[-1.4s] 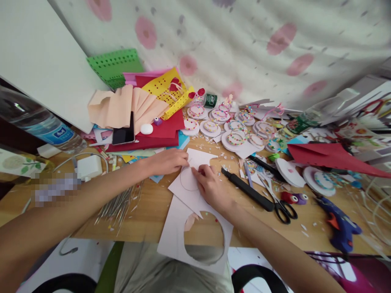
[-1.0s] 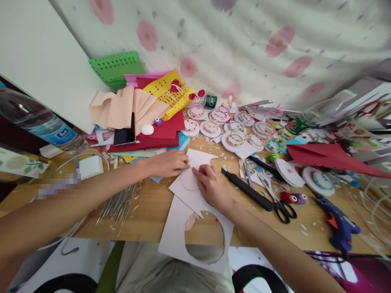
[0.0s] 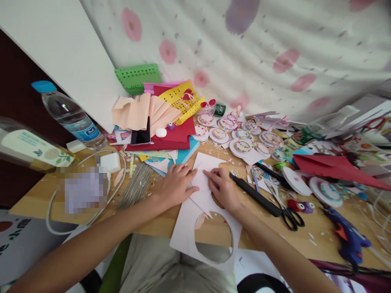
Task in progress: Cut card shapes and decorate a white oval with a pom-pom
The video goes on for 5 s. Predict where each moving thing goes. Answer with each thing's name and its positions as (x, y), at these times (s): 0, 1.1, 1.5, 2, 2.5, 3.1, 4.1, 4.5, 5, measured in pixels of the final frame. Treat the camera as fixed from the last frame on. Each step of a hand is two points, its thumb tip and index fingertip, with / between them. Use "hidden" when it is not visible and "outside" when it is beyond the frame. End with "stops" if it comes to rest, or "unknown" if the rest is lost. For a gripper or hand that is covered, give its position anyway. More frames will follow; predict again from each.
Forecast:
left hand: (198, 188)/(198, 171) (198, 188)/(198, 172) (199, 190)/(195, 174) (194, 174)/(191, 174) (193, 169)/(191, 172) (193, 168)/(194, 173) (205, 189)/(201, 171) (202, 191)/(200, 171) (201, 194)/(197, 173)
right hand: (209, 178)/(202, 173) (207, 172)/(203, 174) (207, 172)/(202, 175) (208, 172)/(203, 176) (207, 172)/(204, 176) (207, 172)/(203, 176) (210, 172)/(206, 175) (209, 173)/(204, 176) (190, 160)/(190, 163)

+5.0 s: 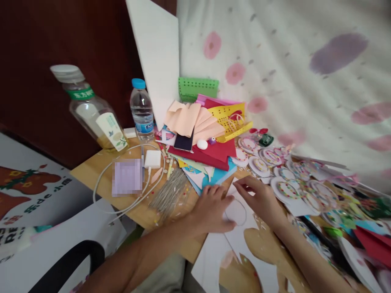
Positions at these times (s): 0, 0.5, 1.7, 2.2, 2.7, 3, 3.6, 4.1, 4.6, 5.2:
yellow pen: (170, 167) hidden (230, 161) (240, 163) (252, 159) (249, 152) (316, 167) (293, 214) (277, 218) (284, 225)
clear pen cap: hidden hidden (230, 201) (229, 198) (228, 196) (220, 182) hidden hidden hidden hidden
right hand: (235, 184)/(233, 187) (166, 171)/(166, 173) (230, 166)/(221, 159) (242, 176)/(231, 176) (255, 161)/(238, 154) (249, 155)/(233, 145) (310, 166)/(306, 163) (272, 200)/(282, 210) (258, 201)/(268, 213) (264, 207)/(275, 221)

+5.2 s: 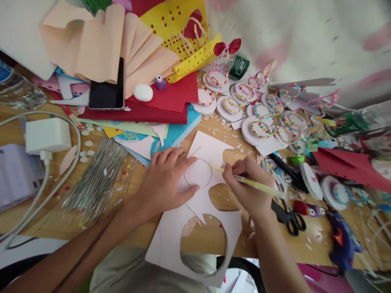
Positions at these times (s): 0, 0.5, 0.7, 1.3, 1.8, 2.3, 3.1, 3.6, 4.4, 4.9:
yellow pen: (247, 181) (253, 196) (248, 199) (225, 179) (224, 183) (226, 181) (231, 184) (232, 186) (249, 182) (252, 176)
left hand: (196, 185)/(197, 160) (195, 184)/(196, 161) (195, 184)/(196, 161) (196, 184)/(197, 161) (195, 183)/(196, 162) (195, 184)/(196, 162) (191, 184)/(197, 161) stops
right hand: (226, 166)/(237, 180) (226, 179)/(240, 196) (225, 182)/(240, 198) (202, 167)/(213, 178) (201, 174)/(215, 184) (201, 176)/(216, 185) (205, 179)/(223, 186) (208, 180)/(225, 188) (223, 176)/(240, 184) (219, 167)/(238, 179)

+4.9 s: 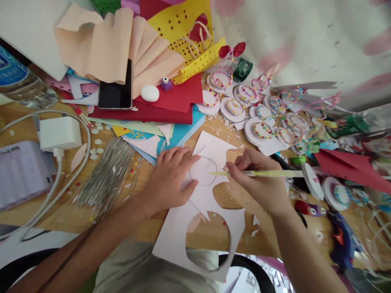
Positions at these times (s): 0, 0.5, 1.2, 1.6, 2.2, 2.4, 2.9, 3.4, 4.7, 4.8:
yellow pen: (257, 173) (229, 170) (229, 169) (232, 168) (386, 212) (383, 250) (282, 192) (245, 160) (232, 170) (237, 171)
left hand: (195, 180)/(200, 159) (195, 181)/(201, 158) (197, 181)/(200, 156) (196, 180)/(197, 152) (196, 179)/(201, 177) (199, 193)/(205, 194) (189, 232)/(200, 205) (186, 229)/(198, 203) stops
right hand: (225, 165)/(243, 176) (206, 162)/(221, 171) (208, 158)/(219, 167) (211, 156)/(223, 165) (365, 172)/(377, 201) (328, 202)/(342, 214) (263, 167)/(262, 169) (222, 150)/(233, 160) (212, 155)/(222, 166) (215, 154)/(223, 165)

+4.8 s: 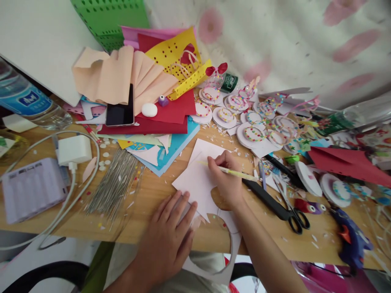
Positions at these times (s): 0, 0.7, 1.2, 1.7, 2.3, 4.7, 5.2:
yellow pen: (230, 172) (223, 174) (222, 172) (234, 169) (239, 168) hidden (238, 228)
right hand: (209, 158)/(217, 168) (203, 162)/(212, 172) (201, 164)/(212, 172) (212, 157)/(221, 166) (218, 158)/(229, 167) unknown

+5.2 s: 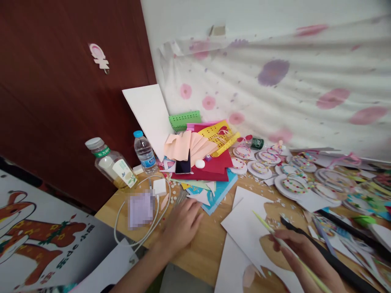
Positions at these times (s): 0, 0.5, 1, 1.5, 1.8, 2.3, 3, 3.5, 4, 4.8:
yellow pen: (288, 250) outside outside outside outside (183, 202) stops
white card with oval hole: hidden hidden hidden hidden hidden hidden (266, 271) (266, 221) (264, 225) (264, 225)
white card with scalloped cutouts: (247, 221) (247, 221) (247, 221) (247, 221) (247, 221) (247, 221) (249, 206) (250, 188) (247, 190) (247, 190)
clear pen cap: hidden (211, 182) (219, 192) (242, 235) (244, 261) (199, 189) (193, 189) stops
small peach paper scrap: (249, 276) (249, 276) (249, 276) (249, 276) (249, 276) (249, 276) (249, 276) (249, 276) (249, 269) (258, 269)
left hand: (199, 213)/(203, 204) (212, 190)/(218, 191) (224, 192)/(223, 193) (248, 229)/(243, 227) (247, 261)/(242, 254) (178, 212)/(181, 206) (233, 276)/(253, 272) (222, 226)/(237, 220) (221, 226)/(234, 222) (223, 225)/(233, 221)
right hand: (282, 248)/(275, 240) outside outside outside outside (281, 285)/(278, 265) (286, 240)/(277, 236) outside/(261, 277) (255, 272)/(250, 275) (268, 274)/(261, 268)

